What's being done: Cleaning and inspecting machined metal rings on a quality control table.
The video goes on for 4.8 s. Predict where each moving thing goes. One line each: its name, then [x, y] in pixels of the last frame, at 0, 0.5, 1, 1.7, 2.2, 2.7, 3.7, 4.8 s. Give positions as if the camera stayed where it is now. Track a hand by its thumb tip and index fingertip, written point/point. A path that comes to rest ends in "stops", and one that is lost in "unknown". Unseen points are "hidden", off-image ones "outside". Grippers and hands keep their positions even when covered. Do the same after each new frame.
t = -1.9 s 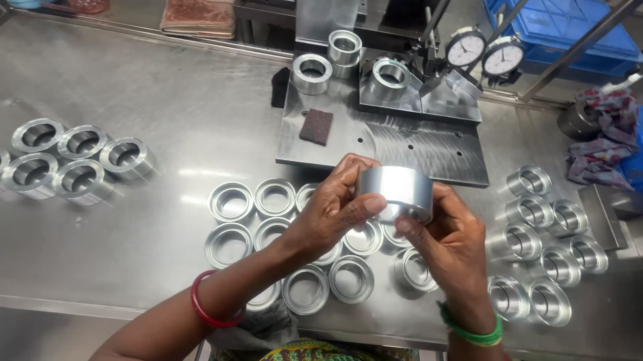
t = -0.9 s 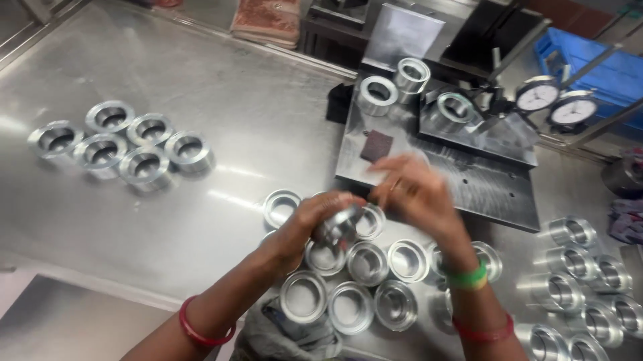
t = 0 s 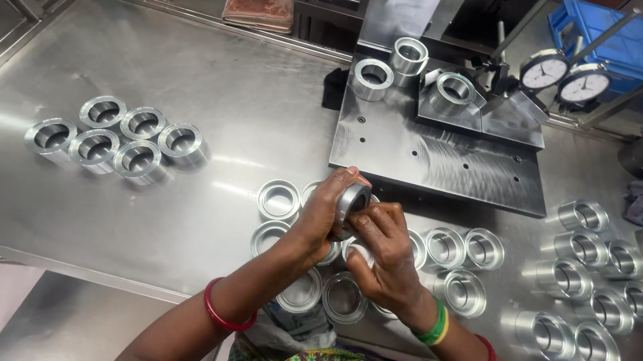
machined metal ring: [352, 206] [384, 241] [389, 229] [385, 224] [383, 222] [396, 203] [391, 206] [381, 224]
left hand: [350, 169]/[363, 184] [394, 197]/[403, 222] [391, 180]/[401, 201] [387, 182]/[401, 201] [389, 184]/[401, 201] [386, 177]/[403, 181] [386, 181]/[401, 193] [384, 185]/[396, 204]
right hand: [353, 239]/[351, 218] [368, 268]/[379, 257] [381, 248]/[396, 231] [361, 250]/[378, 234] [368, 247]/[384, 234] [384, 237]/[394, 216] [378, 233]/[379, 230] [357, 253]/[371, 237]

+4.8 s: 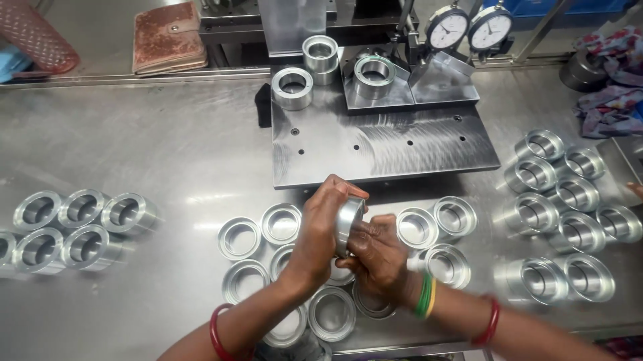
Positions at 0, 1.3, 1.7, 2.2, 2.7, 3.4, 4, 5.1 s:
machined metal ring: [350, 225] [269, 224] [259, 225] [333, 266] [334, 230] [337, 239] [338, 213] [371, 210]
grey wiping cloth: [296, 351] [296, 351] [297, 352] [355, 223] [353, 297] [351, 266] [353, 278] [349, 294]
left hand: [338, 186]/[359, 199] [250, 207]/[285, 193] [237, 206]/[278, 196] [319, 217]/[350, 233] [331, 242]/[341, 215] [306, 193]/[330, 190] [340, 230]/[344, 190] [353, 207]/[350, 182]
right hand: [335, 262]/[344, 241] [325, 220]/[330, 190] [342, 327]/[342, 319] [327, 300]/[345, 268] [353, 224]/[345, 233] [331, 248]/[346, 244] [358, 201]/[353, 217] [371, 238]/[381, 216]

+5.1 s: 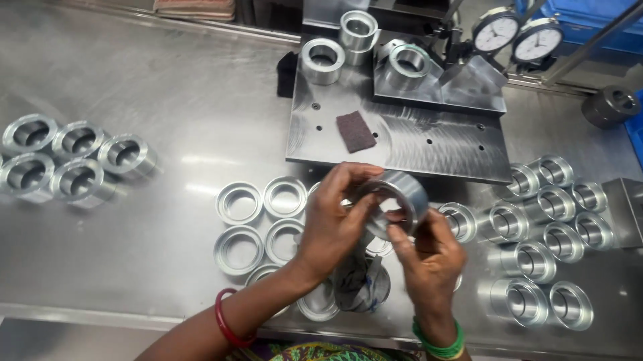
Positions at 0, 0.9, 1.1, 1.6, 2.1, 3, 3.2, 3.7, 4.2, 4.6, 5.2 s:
machined metal ring: [394, 203] [421, 228] [384, 228] [358, 234] [368, 226] [428, 236] [381, 236] [406, 200] [420, 210] [405, 216] [393, 222]
grey wiping cloth: [362, 281] [362, 281] [362, 281] [367, 285] [404, 261] [410, 268] [398, 272] [370, 281] [362, 281] [370, 282] [380, 282]
left hand: [378, 196]/[381, 171] [410, 243]/[402, 176] [404, 212]/[400, 200] [369, 200]/[379, 207] [380, 195]/[385, 210] [413, 215]/[418, 218] [377, 194]/[390, 222] [398, 206]/[398, 176] [409, 217]/[401, 181] [395, 194]/[402, 197] [408, 198]/[422, 152]
right hand: [387, 231]/[401, 211] [419, 209]/[424, 176] [394, 210]/[392, 182] [388, 273]/[400, 250] [475, 244]/[454, 250] [410, 252]/[406, 231] [355, 265]/[379, 249] [400, 209]/[388, 216] [422, 186]/[390, 196] [379, 237]/[397, 220] [400, 245]/[434, 197]

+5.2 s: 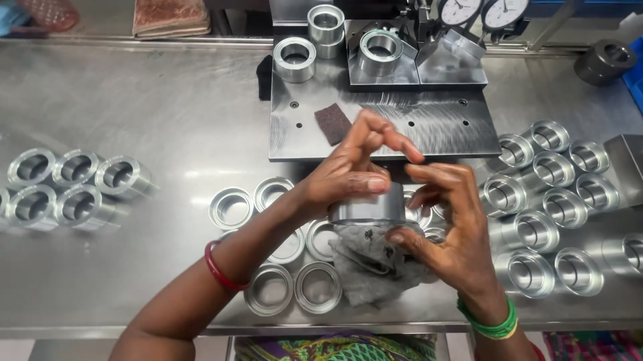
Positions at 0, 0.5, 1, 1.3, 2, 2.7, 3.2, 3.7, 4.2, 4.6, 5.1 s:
machined metal ring: [368, 206] [395, 177] [414, 182] [417, 184] [380, 218] [241, 169] [245, 163] stops
grey wiping cloth: [377, 263] [377, 263] [377, 263] [377, 263] [377, 263] [393, 256] [405, 290] [379, 291] [373, 257] stops
machined metal ring: [529, 273] [529, 273] [529, 273] [529, 273] [529, 273] [529, 273] [529, 273] [529, 273] [523, 260] [468, 79] [444, 38]
machined metal ring: [502, 195] [502, 195] [502, 195] [502, 195] [502, 195] [502, 195] [502, 195] [502, 195] [492, 191] [481, 248] [404, 133]
left hand: [379, 180]/[390, 133] [394, 183]/[387, 147] [395, 188]/[403, 147] [400, 191]/[402, 145] [381, 253]/[381, 234] [253, 177]/[245, 186] [374, 316]/[362, 267] [409, 272]/[391, 268] [480, 219]/[483, 212] [469, 255]/[464, 248] [393, 165]/[387, 160]
right hand: [384, 227]/[412, 176] [393, 192]/[415, 179] [414, 193]/[435, 189] [419, 198]/[437, 190] [378, 216]/[380, 179] [410, 264]/[416, 255] [434, 303]/[451, 249] [435, 298]/[439, 273] [528, 274]/[516, 272] [456, 105]/[466, 91] [420, 61]/[434, 51]

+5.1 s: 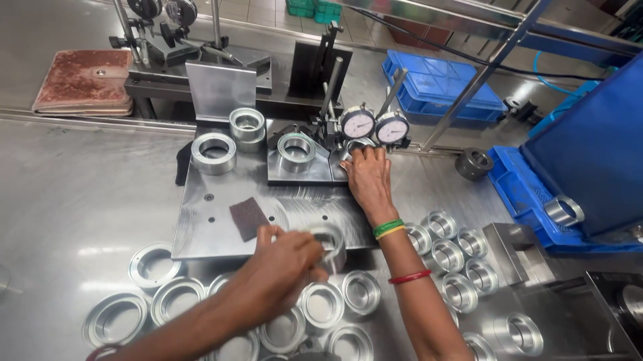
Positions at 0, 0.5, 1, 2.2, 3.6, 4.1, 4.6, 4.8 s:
machined metal ring: [360, 150] [405, 298] [373, 334] hidden hidden hidden hidden hidden
machined metal ring: [325, 247] [357, 166] [360, 152] hidden hidden hidden hidden hidden
machined metal ring: [446, 323] [446, 323] [446, 323] [418, 303] hidden hidden hidden hidden
machined metal ring: [416, 239] [416, 239] [416, 239] [416, 239] [420, 226] hidden hidden hidden
machined metal ring: [472, 244] [472, 244] [472, 244] [472, 244] [478, 245] [405, 263] [329, 281] [329, 281]
machined metal ring: [480, 276] [480, 276] [480, 276] [480, 276] [488, 278] [423, 300] [347, 320] [347, 320]
machined metal ring: [521, 335] [521, 335] [521, 335] [521, 335] [520, 325] outside [370, 349] outside
left hand: [319, 273]/[313, 267] [357, 181]/[360, 175] [353, 166]/[360, 160] [393, 305]/[385, 279] [477, 267]/[467, 245] [418, 303]/[417, 286] [318, 338]/[325, 312] outside/[222, 354]
right hand: [343, 165]/[354, 157] [397, 326]/[409, 306] outside/[364, 345] [405, 305]/[426, 277] [448, 293]/[476, 279] [347, 336]/[377, 319] [325, 349]/[332, 335] outside

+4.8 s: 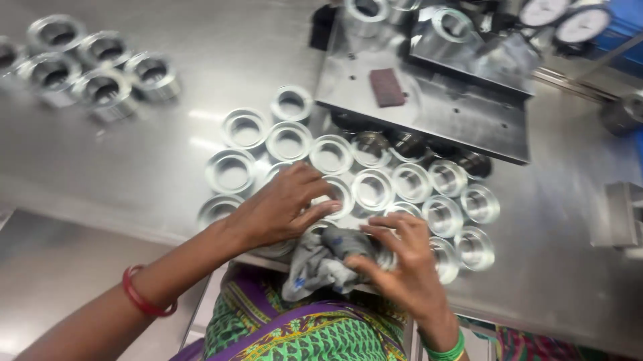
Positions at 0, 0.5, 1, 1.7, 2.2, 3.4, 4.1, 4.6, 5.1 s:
grey wiping cloth: [327, 261] [388, 209] [307, 176] [237, 92] [306, 93] hidden [315, 208] [324, 222] [319, 252]
machined metal ring: [245, 129] [245, 129] [245, 129] hidden hidden [233, 132] [272, 176] [298, 206] [298, 199]
left hand: [337, 215]/[334, 197] [316, 260]/[318, 237] [244, 187]/[283, 115] [212, 32]/outside [205, 16]/outside [253, 160]/[247, 148] [242, 151]/[263, 163] [280, 158]/[299, 166] [266, 149]/[298, 164]
right hand: [350, 262]/[363, 230] [420, 154]/[405, 160] [293, 188]/[279, 139] [301, 107]/[302, 77] [382, 65]/[362, 64] unknown

